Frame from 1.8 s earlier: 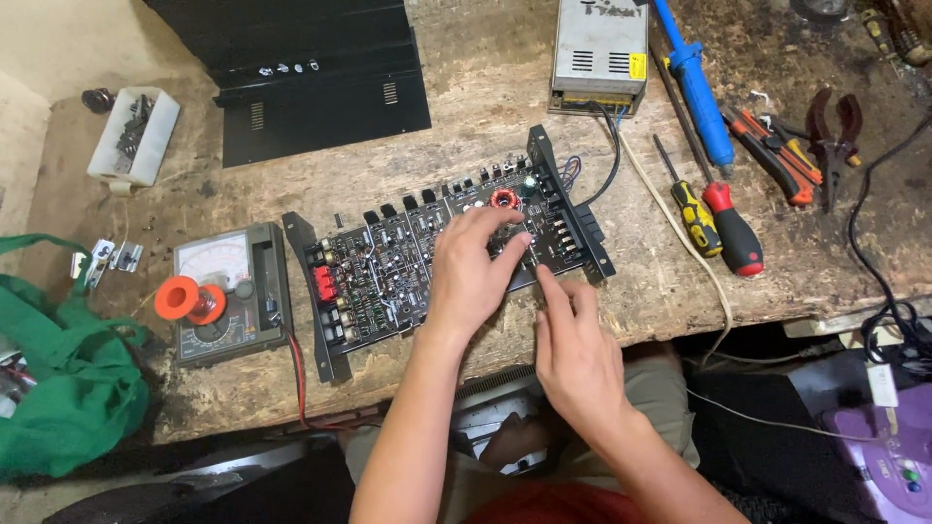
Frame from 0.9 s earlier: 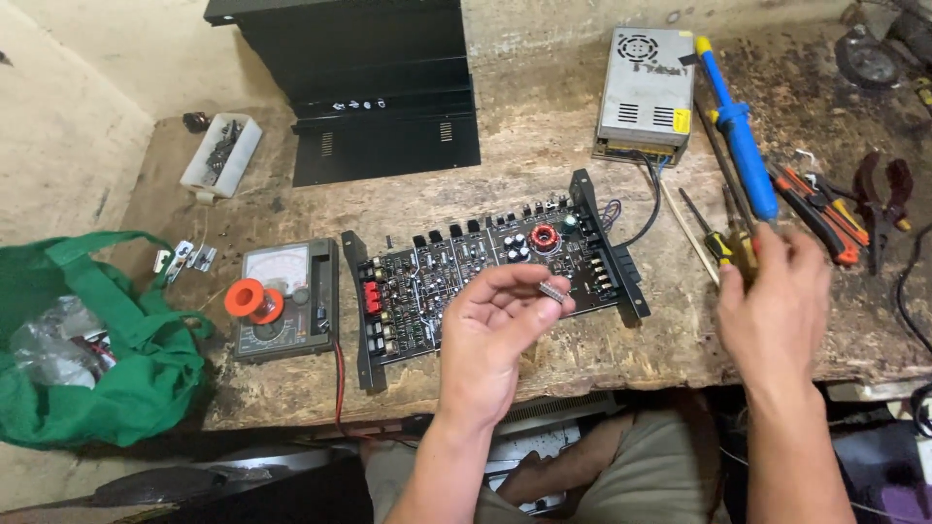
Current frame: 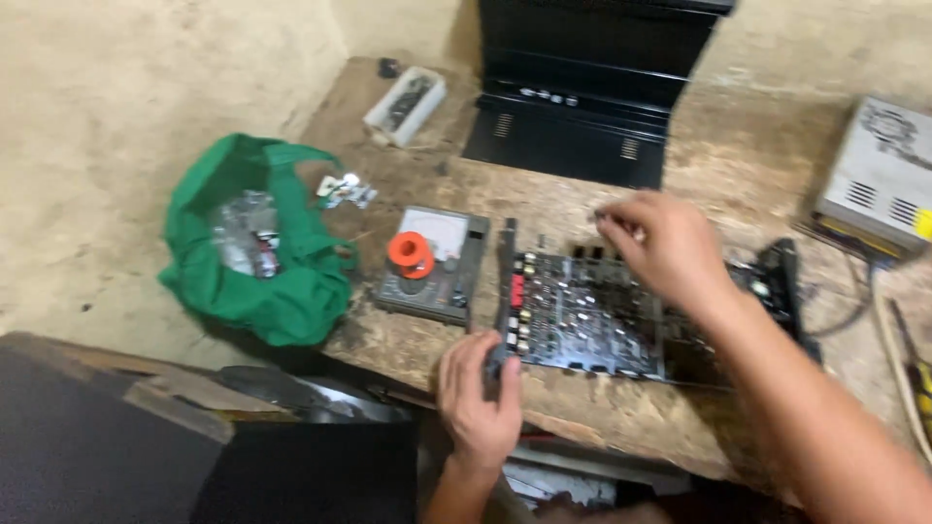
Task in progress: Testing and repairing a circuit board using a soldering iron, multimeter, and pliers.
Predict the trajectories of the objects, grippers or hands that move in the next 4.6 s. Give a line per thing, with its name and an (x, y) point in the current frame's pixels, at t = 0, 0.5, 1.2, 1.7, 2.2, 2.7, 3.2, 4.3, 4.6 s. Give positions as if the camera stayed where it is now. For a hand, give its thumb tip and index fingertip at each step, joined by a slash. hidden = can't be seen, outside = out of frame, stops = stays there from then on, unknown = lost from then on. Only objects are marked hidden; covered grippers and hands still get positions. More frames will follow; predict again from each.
amplifier circuit board with black end brackets: (648, 316) (630, 304) (646, 319) (630, 319) (616, 319) (615, 321) (647, 249) (635, 241) (635, 241)
small black IC chip: (599, 217) (514, 190) (514, 190) (514, 190) (514, 190) (514, 190) hidden hidden hidden
small black IC chip: (542, 242) (542, 242) (542, 242) (677, 186) (832, 280) (766, 295) (757, 200) (732, 222) (738, 225)
left hand: (513, 359)/(495, 339) (492, 353)/(482, 328) (513, 360)/(497, 336) (520, 359)/(506, 337) (523, 358)/(504, 334) (518, 360)/(500, 337) (538, 272)/(522, 257) (738, 217)/(739, 208) (744, 217)/(744, 211)
right hand: (601, 224)/(602, 218) (534, 180)/(536, 157) (588, 246)/(583, 228) (702, 197)/(684, 183) (861, 279)/(865, 259) (789, 300)/(789, 283) (764, 216)/(778, 186) (755, 223)/(770, 192) (761, 222)/(767, 201)

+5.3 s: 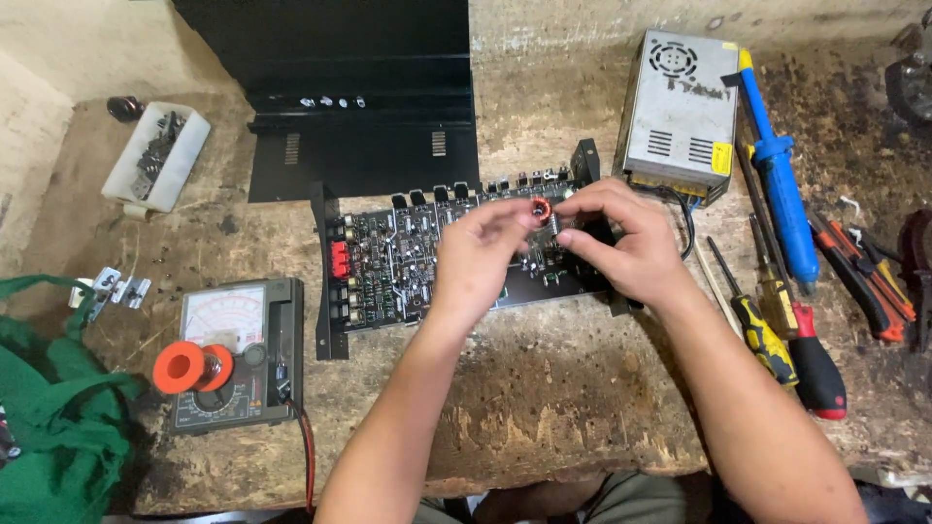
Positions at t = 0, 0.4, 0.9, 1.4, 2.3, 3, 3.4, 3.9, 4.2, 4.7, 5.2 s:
small black IC chip: (555, 224) (544, 245) (538, 251) (536, 252) (537, 252) hidden hidden hidden hidden hidden hidden
left hand: (527, 221)/(530, 204) (504, 218)/(501, 203) (503, 227)/(499, 206) (503, 226)/(498, 208) (508, 232)/(506, 211) (551, 267)/(547, 247) (550, 258)/(551, 247) (548, 252)/(551, 250) (546, 253)/(549, 249) (553, 246)/(550, 244) (538, 242)/(540, 238)
right hand: (555, 233)/(561, 210) (551, 254)/(553, 239) (545, 262)/(547, 245) (544, 265)/(544, 248) (546, 263)/(544, 245) (572, 218)/(572, 216) (573, 218)/(575, 218) (569, 219)/(571, 219) (569, 221)/(571, 220) (575, 217)/(578, 216) (565, 239)/(563, 228)

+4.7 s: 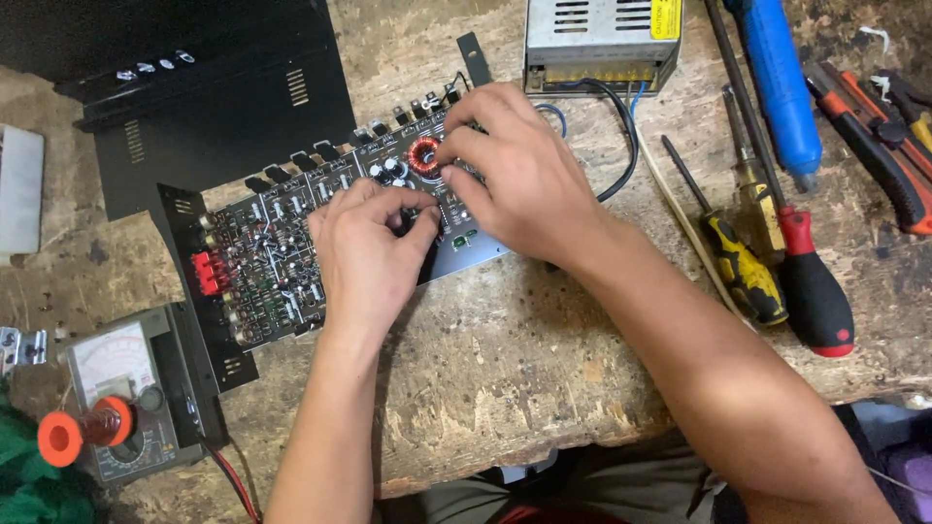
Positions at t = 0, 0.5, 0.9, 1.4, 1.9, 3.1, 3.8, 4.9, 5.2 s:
small black IC chip: hidden hidden hidden hidden (383, 204) (315, 184) (238, 205) (220, 188) (224, 197)
long-nose pliers with dark red handles: (892, 170) (892, 170) (892, 170) (892, 170) (892, 170) outside (626, 266) (331, 316) (299, 340)
left hand: (435, 207)/(435, 204) (409, 209)/(420, 199) (336, 206)/(343, 186) (345, 204)/(353, 184) (398, 216)/(400, 187) (293, 197)/(299, 161) (240, 225)/(235, 178) (220, 202)/(215, 163) (226, 213)/(224, 169)
right hand: (443, 167)/(450, 163) (435, 203)/(432, 186) (426, 243)/(414, 212) (432, 239)/(424, 210) (378, 221)/(369, 194) outside (578, 274)/(574, 255) (342, 375)/(337, 375) (316, 398)/(324, 405)

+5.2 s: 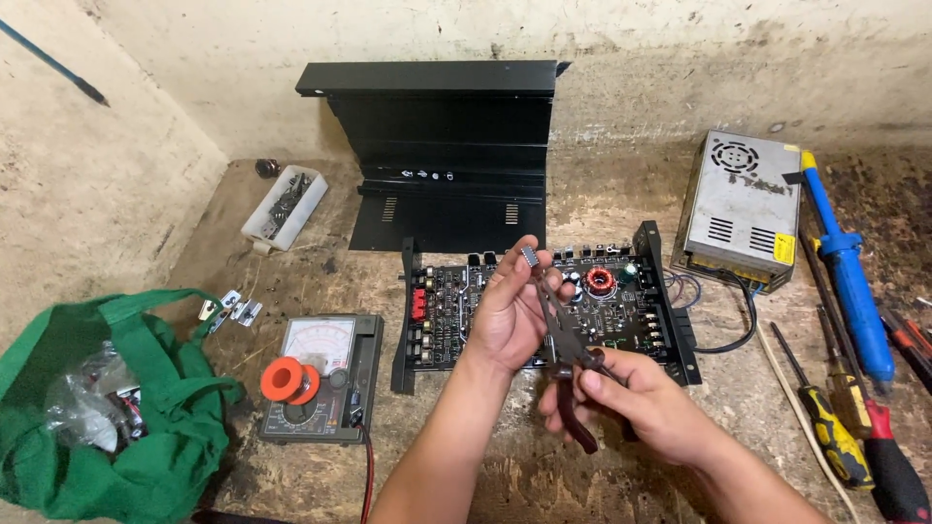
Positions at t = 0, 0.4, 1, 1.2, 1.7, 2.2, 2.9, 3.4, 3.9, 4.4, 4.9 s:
small black IC chip: (529, 255) (535, 266) (538, 267) (539, 267) (541, 267) (535, 255) (579, 281) (612, 295) (593, 315) stops
long-nose pliers with dark red handles: (565, 344) (568, 339) (575, 338) (575, 337) (579, 339) (780, 276) (896, 334) stops
left hand: (529, 263)/(534, 241) (534, 271)/(540, 255) (537, 271)/(542, 257) (536, 271)/(542, 256) (540, 271)/(543, 256) (528, 259)/(537, 231) (573, 283)/(583, 268) (615, 304)/(610, 285) (575, 286)/(564, 274) (570, 288)/(562, 275) (582, 313)/(584, 309)
right hand: (579, 378)/(553, 396) (586, 370)/(562, 402) (591, 363)/(583, 403) (592, 363)/(581, 404) (594, 364)/(587, 412) (803, 306)/(792, 303) (624, 302)/(614, 279) (616, 308)/(611, 293) (601, 327)/(602, 310) (598, 332)/(599, 315) (603, 332)/(609, 321)

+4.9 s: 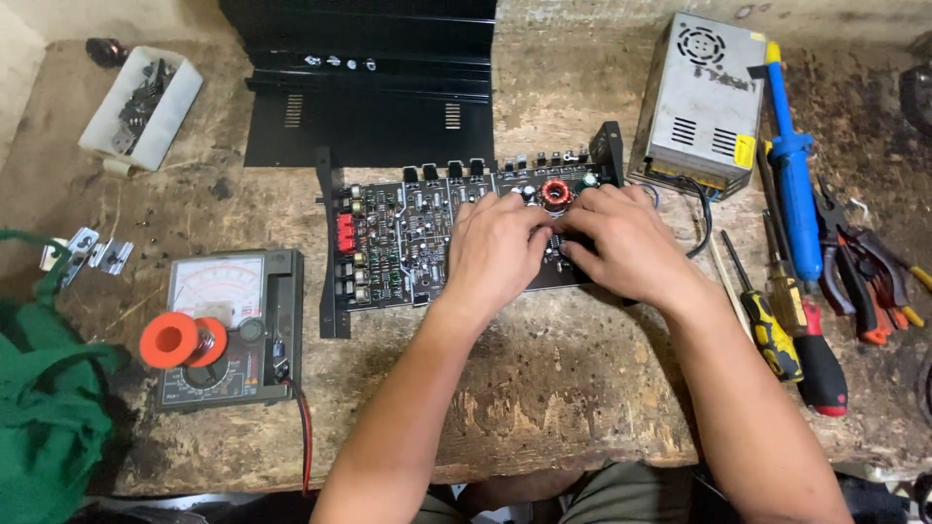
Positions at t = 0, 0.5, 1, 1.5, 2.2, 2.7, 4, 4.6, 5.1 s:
left hand: (545, 232)/(547, 226) (551, 240)/(553, 236) (554, 248)/(556, 245) (554, 249)/(557, 243) (564, 255)/(566, 244) (578, 248)/(576, 235) (567, 241)/(565, 237) stops
right hand: (567, 251)/(573, 239) (571, 246)/(575, 241) (580, 249)/(580, 246) (582, 258)/(575, 258) (623, 206)/(637, 176) (616, 215)/(626, 197) (617, 212)/(628, 204) (830, 188)/(826, 158) (909, 324)/(927, 300)

